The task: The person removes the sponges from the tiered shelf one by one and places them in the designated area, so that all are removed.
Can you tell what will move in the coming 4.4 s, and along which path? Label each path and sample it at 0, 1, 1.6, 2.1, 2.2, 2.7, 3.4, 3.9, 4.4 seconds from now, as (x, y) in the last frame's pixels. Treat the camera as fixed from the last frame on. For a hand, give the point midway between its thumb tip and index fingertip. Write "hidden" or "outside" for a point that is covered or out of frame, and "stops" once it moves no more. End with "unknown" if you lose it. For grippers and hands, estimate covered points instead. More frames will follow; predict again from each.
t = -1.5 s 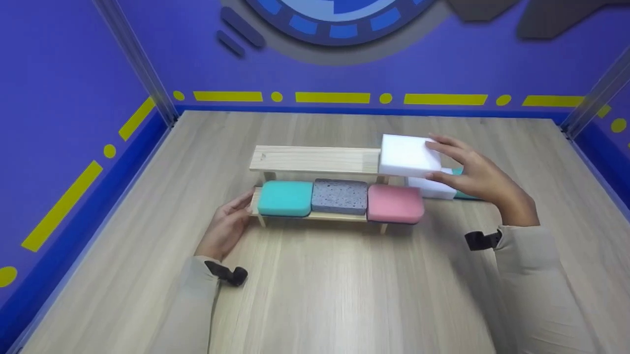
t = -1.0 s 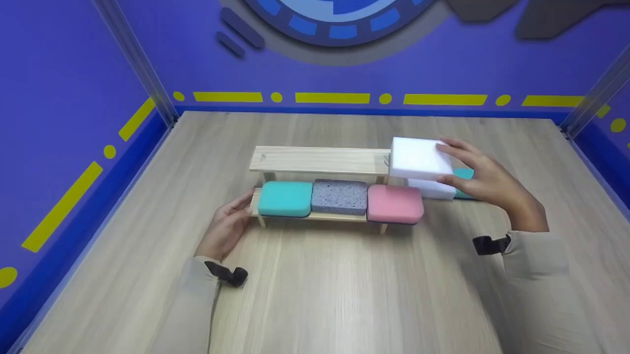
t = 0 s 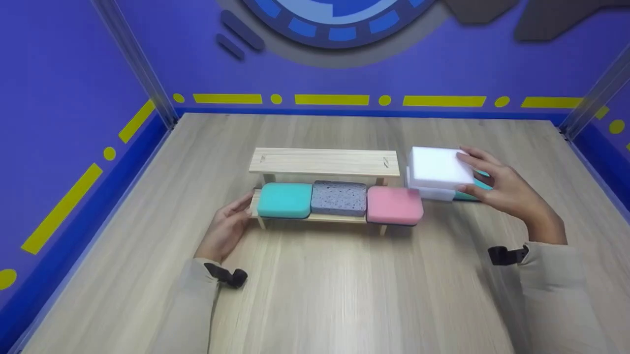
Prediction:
white sponge: (441, 167) (456, 186) (451, 200) (446, 206) (445, 207) stops
right hand: (460, 176) (475, 194) (468, 206) (461, 212) (459, 212) (457, 214) stops

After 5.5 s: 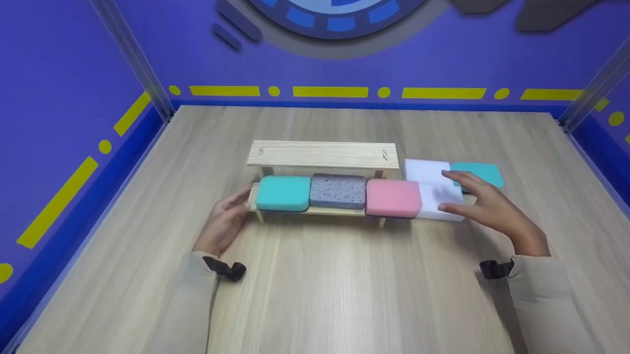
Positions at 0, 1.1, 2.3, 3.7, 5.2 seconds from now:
pink sponge: (394, 198) (394, 198) (394, 198) (405, 196) (435, 193)
right hand: (444, 194) (404, 200) (400, 203) (412, 201) (441, 198)

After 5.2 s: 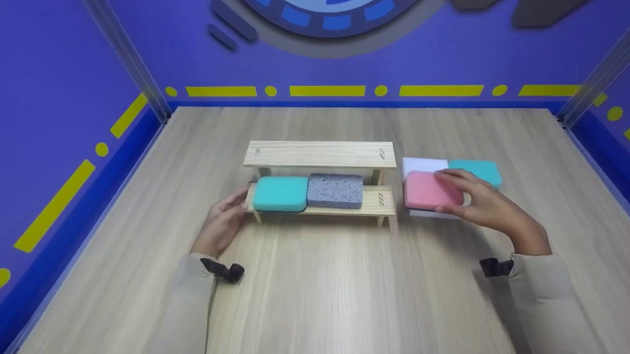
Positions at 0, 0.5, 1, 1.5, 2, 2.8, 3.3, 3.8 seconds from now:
pink sponge: (433, 191) (450, 191) (462, 190) (474, 192) (482, 193) (493, 193) stops
right hand: (439, 196) (454, 196) (467, 196) (478, 197) (486, 199) (497, 198) (501, 198) (501, 202)

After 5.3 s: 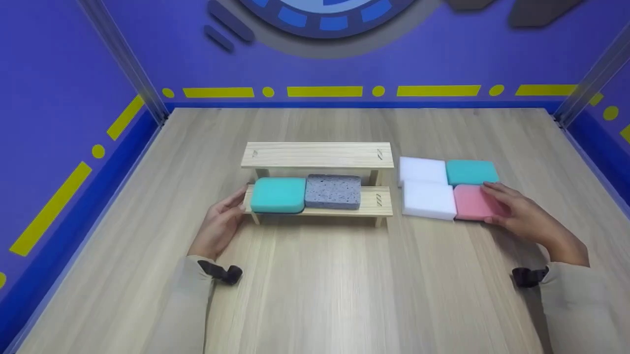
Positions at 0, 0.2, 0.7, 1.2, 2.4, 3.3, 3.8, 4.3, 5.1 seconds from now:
right hand: (486, 206) (485, 207) (484, 204) (480, 199) (419, 189) (366, 194) (348, 198) (345, 199) (352, 200)

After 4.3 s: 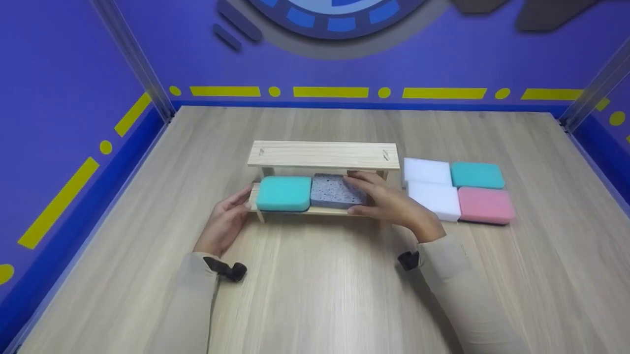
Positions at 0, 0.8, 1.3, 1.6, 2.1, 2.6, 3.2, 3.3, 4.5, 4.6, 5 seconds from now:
gray speckled sponge: (339, 191) (343, 194) (349, 197) (353, 198) (361, 202) (368, 205) (378, 208) (380, 209) (406, 214) (409, 214) (420, 217)
right hand: (350, 198) (357, 200) (363, 203) (367, 206) (373, 209) (380, 211) (391, 214) (394, 213) (419, 221) (421, 222) (432, 224)

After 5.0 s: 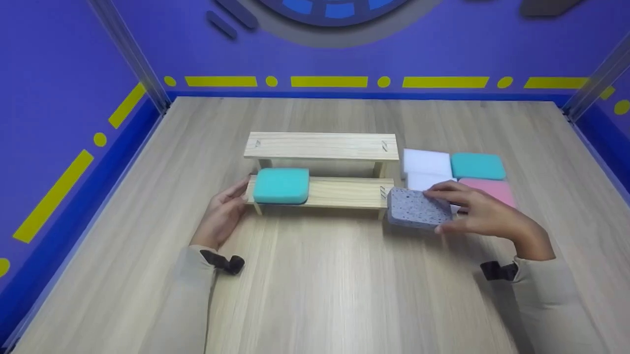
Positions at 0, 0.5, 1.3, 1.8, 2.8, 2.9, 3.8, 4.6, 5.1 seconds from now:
gray speckled sponge: (419, 208) (431, 210) (437, 217) (436, 219) (436, 222) stops
right hand: (431, 216) (443, 219) (446, 225) (446, 226) (447, 229) (447, 229) (446, 222) (433, 201) (404, 195)

